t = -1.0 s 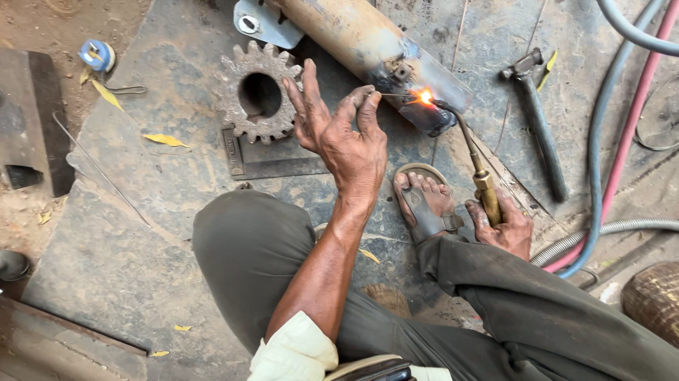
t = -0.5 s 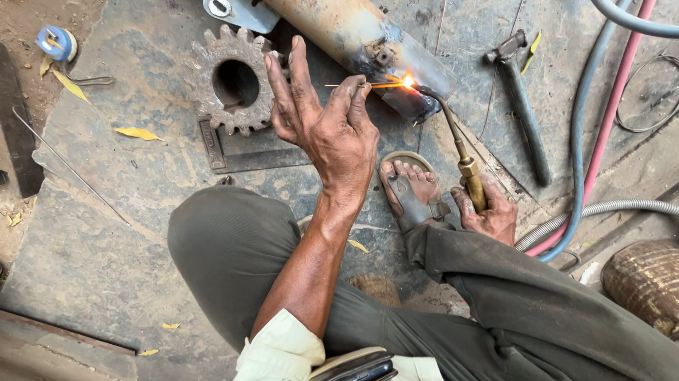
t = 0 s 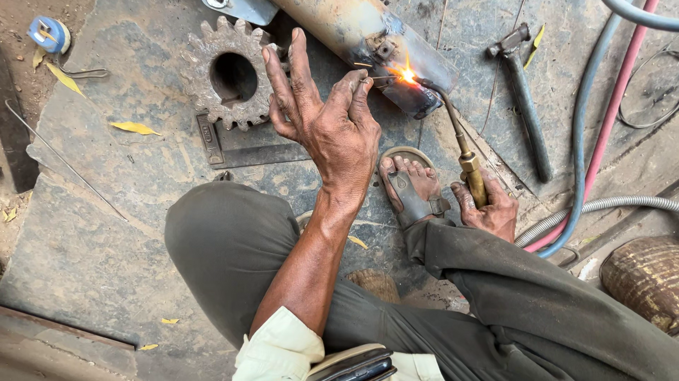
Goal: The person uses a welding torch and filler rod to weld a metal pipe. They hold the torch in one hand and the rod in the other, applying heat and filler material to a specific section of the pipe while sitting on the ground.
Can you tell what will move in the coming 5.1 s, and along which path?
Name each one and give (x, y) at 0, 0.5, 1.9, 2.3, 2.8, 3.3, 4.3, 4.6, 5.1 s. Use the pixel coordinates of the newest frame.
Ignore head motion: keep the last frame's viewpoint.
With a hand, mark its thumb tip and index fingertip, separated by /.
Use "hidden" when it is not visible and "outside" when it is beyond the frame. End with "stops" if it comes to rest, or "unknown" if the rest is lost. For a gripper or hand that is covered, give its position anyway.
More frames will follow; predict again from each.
left hand: (366, 80)/(368, 80) (367, 80)/(367, 79) (371, 83)/(371, 83) (378, 93)/(376, 93) (383, 101)/(381, 105) (378, 98)/(376, 98) (378, 99)/(376, 98) (379, 100)/(378, 99) (379, 100)/(373, 95)

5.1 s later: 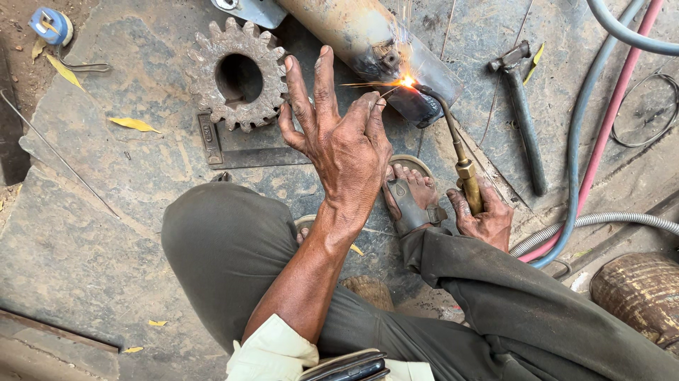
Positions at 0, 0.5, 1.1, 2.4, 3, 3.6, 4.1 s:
brass gas welding torch: (464, 168) (465, 168) (465, 165) (400, 233) (392, 240) (402, 189) (413, 181)
small hammer with dark handle: (522, 116) (522, 116) (522, 116) (522, 113) (577, 138) (598, 114) (562, 71)
left hand: (382, 107)/(377, 102) (369, 99)/(367, 89) (377, 112)/(375, 89) (395, 226)/(395, 218) (380, 228)/(378, 229) (389, 162)/(384, 162) (414, 167)/(409, 168)
right hand: (449, 193)/(465, 179) (451, 193)/(465, 180) (450, 190)/(466, 174) (489, 137)/(524, 106) (557, 151)/(583, 126) (571, 138)/(607, 108) (536, 106)/(566, 67)

